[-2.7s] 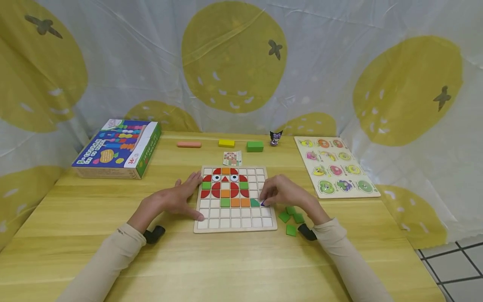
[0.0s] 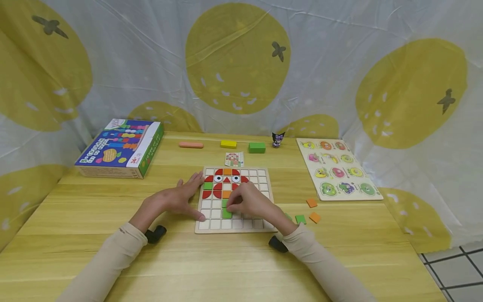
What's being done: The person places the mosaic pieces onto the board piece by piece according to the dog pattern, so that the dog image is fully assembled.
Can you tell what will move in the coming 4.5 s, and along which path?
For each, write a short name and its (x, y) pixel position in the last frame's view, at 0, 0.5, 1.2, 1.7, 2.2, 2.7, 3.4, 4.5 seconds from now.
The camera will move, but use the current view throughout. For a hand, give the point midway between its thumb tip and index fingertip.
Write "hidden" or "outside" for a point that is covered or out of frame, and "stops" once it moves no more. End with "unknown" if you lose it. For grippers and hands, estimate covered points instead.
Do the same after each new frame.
orange square tile: (312, 202) (312, 202) (312, 202) (312, 202) (312, 202) (292, 197) (239, 211) (237, 214)
right hand: (222, 211) (221, 213) (277, 204) (304, 206) (306, 205) (288, 195) (233, 210) (232, 214)

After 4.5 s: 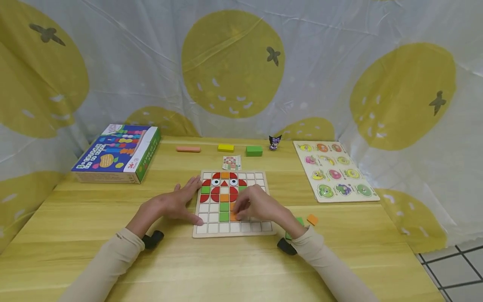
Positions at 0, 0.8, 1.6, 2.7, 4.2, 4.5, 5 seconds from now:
orange square tile: (312, 220) (313, 220) (295, 206) (286, 201) (245, 216) stops
right hand: (230, 217) (300, 213) (297, 208) (283, 200) (261, 210) (278, 217) (280, 221)

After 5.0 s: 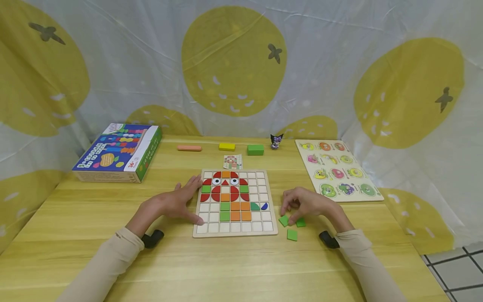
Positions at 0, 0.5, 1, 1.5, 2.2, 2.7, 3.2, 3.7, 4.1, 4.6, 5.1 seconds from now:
green square tile: (284, 221) (282, 216) (259, 216) stops
green square tile: (300, 222) (300, 222) (300, 222) (300, 222) (300, 222) (300, 223) (292, 218) (230, 220) (225, 227) stops
right hand: (281, 221) (279, 215) (256, 213) (253, 215) (272, 210) (296, 226) (285, 216) (226, 218) (220, 226) (224, 221) (285, 236)

